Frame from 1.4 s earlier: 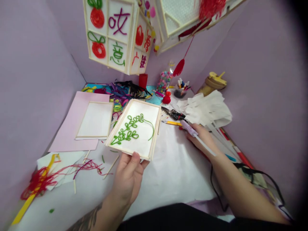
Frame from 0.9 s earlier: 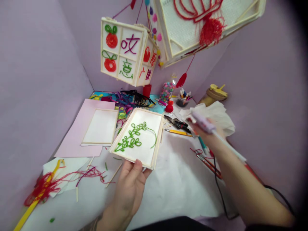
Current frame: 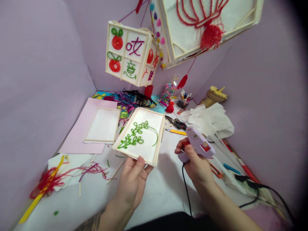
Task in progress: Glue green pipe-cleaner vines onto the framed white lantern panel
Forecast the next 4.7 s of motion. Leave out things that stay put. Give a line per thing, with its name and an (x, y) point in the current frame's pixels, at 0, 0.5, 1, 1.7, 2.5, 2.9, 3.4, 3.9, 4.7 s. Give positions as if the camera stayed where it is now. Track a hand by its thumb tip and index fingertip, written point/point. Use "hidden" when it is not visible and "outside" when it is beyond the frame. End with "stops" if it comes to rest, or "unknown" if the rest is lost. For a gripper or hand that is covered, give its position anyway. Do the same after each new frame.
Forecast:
wood-framed white panel with green vine: (140, 135) (139, 135) (139, 136) (139, 136) (138, 136) (141, 133) (146, 134) (145, 135) (143, 136)
lilac hot glue gun: (197, 144) (214, 124) (186, 107) (251, 123) (182, 140) (189, 150) (180, 158) (182, 160) (183, 151)
left hand: (143, 153)/(137, 140) (142, 152)/(135, 139) (141, 152)/(135, 140) (142, 151)/(135, 140) (140, 153)/(140, 149) (144, 153)/(140, 148) (152, 157)/(146, 152) stops
right hand: (185, 144)/(183, 143) (209, 118)/(200, 118) (181, 102)/(180, 106) (251, 118)/(233, 115) (174, 140)/(173, 140) (180, 156)/(173, 154) (171, 164)/(169, 160) (177, 170)/(174, 169) (175, 160)/(170, 154)

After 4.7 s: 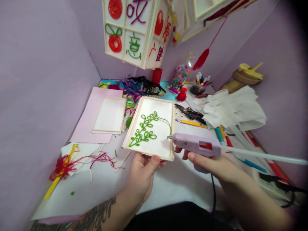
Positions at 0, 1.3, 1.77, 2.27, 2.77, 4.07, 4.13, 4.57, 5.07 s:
lilac hot glue gun: (197, 145) (202, 146) (203, 148) (200, 147) (197, 143) (190, 131) (189, 131) (188, 128) (223, 129)
left hand: (160, 152)/(154, 143) (163, 156)/(158, 146) (164, 157)/(158, 146) (164, 157)/(158, 147) (163, 157)/(158, 147) (163, 156)/(158, 143) (163, 156)/(158, 143) (162, 156)/(158, 143) (160, 156)/(156, 146)
right hand: (187, 155)/(181, 148) (200, 164)/(186, 155) (201, 165)/(185, 154) (199, 164)/(185, 155) (194, 160)/(186, 154) (183, 143)/(179, 138) (183, 143)/(179, 139) (183, 140)/(179, 135) (212, 139)/(197, 128)

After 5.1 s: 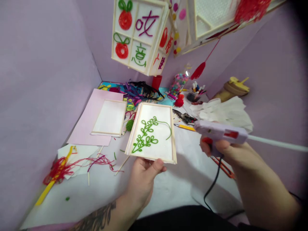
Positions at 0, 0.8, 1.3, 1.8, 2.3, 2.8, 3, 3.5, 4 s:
lilac hot glue gun: (220, 133) (188, 150) stops
green pipe-cleaner strand: (169, 126) (169, 125) (170, 123) (171, 130) (167, 136) (173, 145) (172, 150) (172, 153) (170, 153)
right hand: (210, 143)/(195, 133) (183, 136)/(181, 136) (170, 119)/(172, 121) (172, 126)/(172, 130) (169, 137)/(168, 137) (173, 137)/(175, 144) (170, 142)/(173, 150) (170, 145)/(172, 154) (174, 147)/(172, 153)

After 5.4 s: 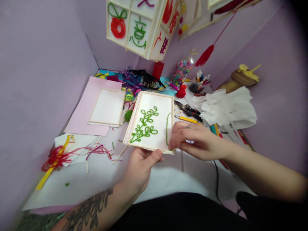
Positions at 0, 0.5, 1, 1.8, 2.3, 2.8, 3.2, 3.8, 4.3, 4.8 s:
right hand: (177, 145)/(174, 151) (178, 144)/(176, 152) (175, 137)/(173, 143) (174, 132)/(172, 137) (172, 133)/(169, 138) (175, 131)/(172, 137) (172, 127)/(169, 132) (172, 126)/(169, 129) (177, 114)/(175, 115) (171, 111)/(169, 112)

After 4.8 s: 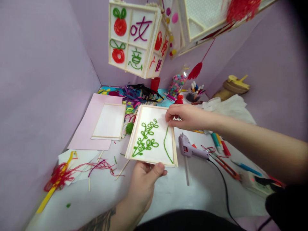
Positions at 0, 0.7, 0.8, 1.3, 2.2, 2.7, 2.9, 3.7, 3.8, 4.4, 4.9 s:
left hand: (165, 161)/(158, 149) (163, 161)/(157, 150) (163, 161)/(157, 148) (163, 161)/(159, 152) (163, 161)/(158, 152) (164, 161)/(159, 154) (163, 161)/(159, 155) (163, 161)/(159, 152) stops
right hand: (170, 123)/(169, 124) (170, 135)/(172, 138) (171, 134)/(174, 139) (173, 117)/(168, 116) (169, 121)/(171, 123) (168, 123)/(167, 124) (165, 124)/(162, 126) (166, 130)/(167, 134) (167, 132)/(168, 136) (172, 126)/(170, 128) (164, 126)/(169, 129)

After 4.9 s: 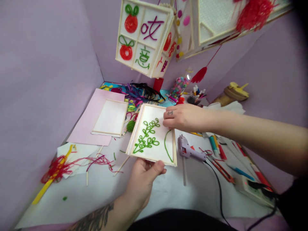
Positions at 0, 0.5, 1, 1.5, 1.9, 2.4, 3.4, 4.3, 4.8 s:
right hand: (166, 125)/(171, 128) (169, 122)/(164, 128) (172, 126)/(170, 127) (170, 133)/(172, 137) (166, 133)/(168, 136) (161, 135)/(163, 137) (168, 125)/(169, 128) (171, 135)/(172, 140) (168, 136)/(170, 140)

